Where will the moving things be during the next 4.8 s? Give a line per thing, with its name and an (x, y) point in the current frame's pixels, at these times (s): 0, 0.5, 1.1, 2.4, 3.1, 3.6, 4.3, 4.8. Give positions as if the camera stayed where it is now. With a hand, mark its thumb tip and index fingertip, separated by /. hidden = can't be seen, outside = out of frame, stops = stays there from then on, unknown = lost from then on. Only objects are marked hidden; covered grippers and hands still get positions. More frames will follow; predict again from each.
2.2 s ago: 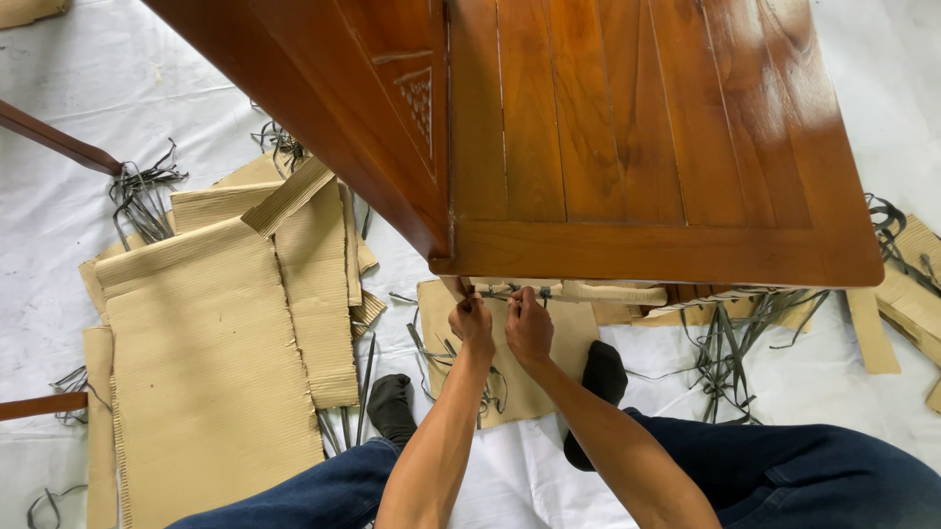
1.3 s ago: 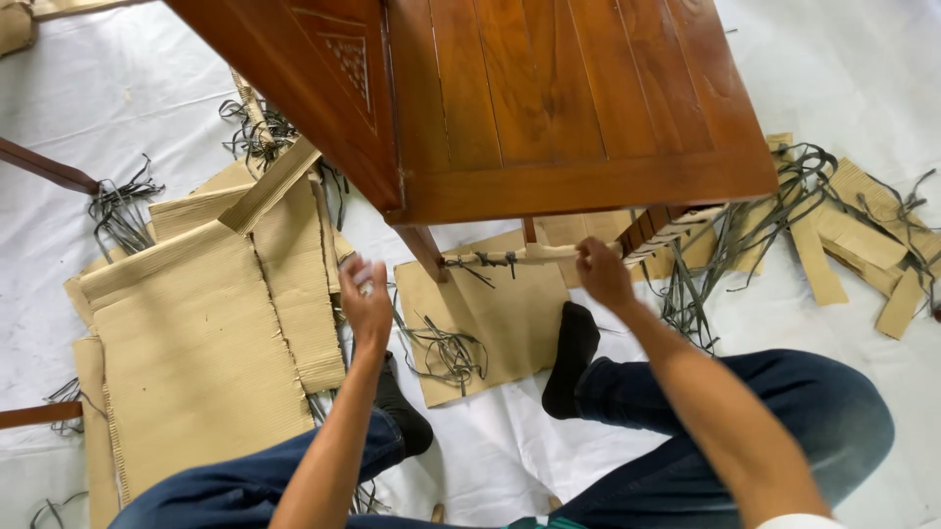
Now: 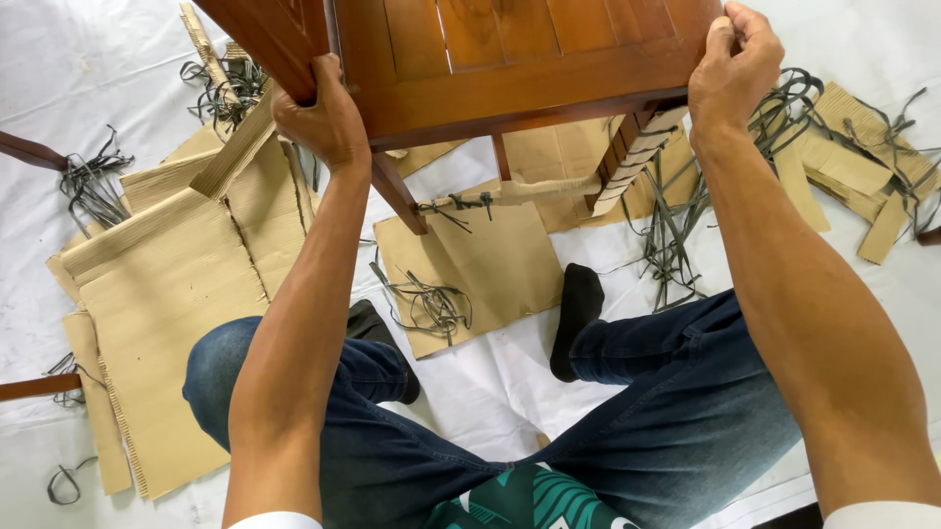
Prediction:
small square cardboard sheet: (470, 270) (470, 270) (470, 270) (465, 235) (458, 237) (462, 228) stops
short black tying strip: hidden hidden hidden hidden hidden hidden (420, 250) (466, 228)
left hand: (324, 59)/(329, 62) (312, 56)/(319, 52) (315, 43)/(316, 52) (329, 47)/(327, 66) (330, 59)/(325, 74) (389, 205)/(379, 194) (435, 256)/(437, 252) (473, 232)/(481, 220)
right hand: (722, 27)/(720, 7) (705, 47)/(711, 27) (723, 92)/(733, 72) (526, 251)/(532, 256) (522, 248)/(537, 241) (521, 248)/(516, 242) (560, 222)/(555, 219) (479, 230)/(482, 234)

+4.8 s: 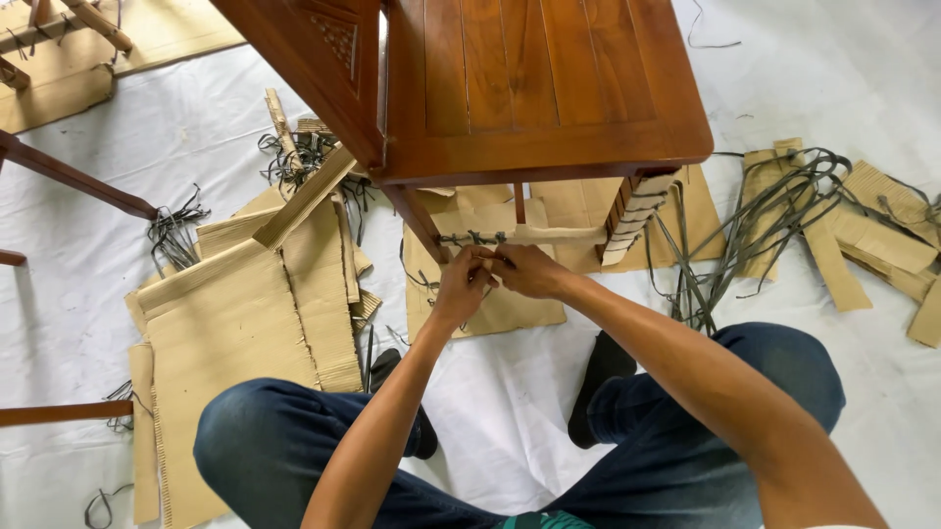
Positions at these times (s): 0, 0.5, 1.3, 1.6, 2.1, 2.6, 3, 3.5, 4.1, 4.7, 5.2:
short black tying strip: (479, 264) (515, 272) (543, 267) (537, 266) (539, 271) (543, 264) (543, 268) (536, 242) (523, 248) (537, 254) (549, 259)
left hand: (486, 269)/(494, 259) (492, 273)/(493, 274) (533, 258)/(534, 245) (533, 260)/(532, 249) (546, 246)/(542, 239) (549, 246)/(541, 244) (541, 249)/(532, 249) (524, 231)/(529, 239) (531, 240)/(533, 241) (536, 238)/(537, 242) (535, 233)/(537, 239)
right hand: (490, 266)/(494, 271) (542, 273)/(538, 281) (545, 264)/(542, 265) (540, 246)/(538, 252) (542, 242)/(541, 250) (541, 253)/(533, 263) (541, 266)/(536, 265) (540, 246)/(537, 247) (548, 234)/(542, 228) (570, 252)/(573, 241) (537, 260)/(540, 252)

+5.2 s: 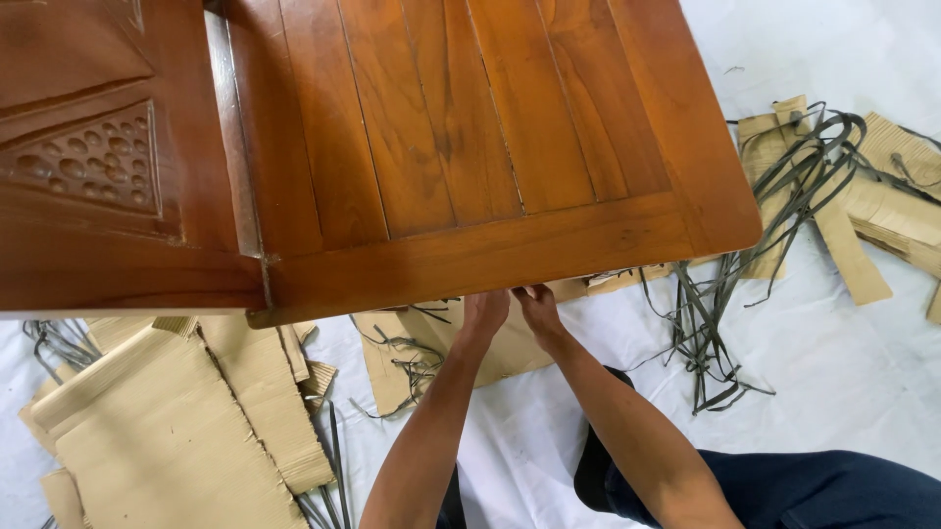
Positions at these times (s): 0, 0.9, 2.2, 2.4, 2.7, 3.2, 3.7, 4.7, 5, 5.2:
short black tying strip: (523, 291) (513, 286) (494, 298) (499, 289) (507, 289) (509, 292) (515, 293) (514, 284) (510, 282) (504, 277)
left hand: (503, 268)/(506, 273) (513, 293)/(515, 304) (499, 302)/(490, 295) (494, 281)/(489, 280) (490, 289)/(504, 282) (505, 289)/(514, 294) (506, 281)/(510, 298) (503, 298)/(506, 306) (505, 298)/(502, 303) (509, 289)/(506, 295)
right hand: (510, 290)/(513, 274) (521, 319)/(522, 324) (511, 296)/(510, 299) (509, 301)/(516, 301) (512, 285)/(515, 291) (526, 290)/(518, 292) (515, 290)/(519, 290) (517, 267)/(526, 275) (516, 275)/(515, 276) (510, 279)/(507, 277)

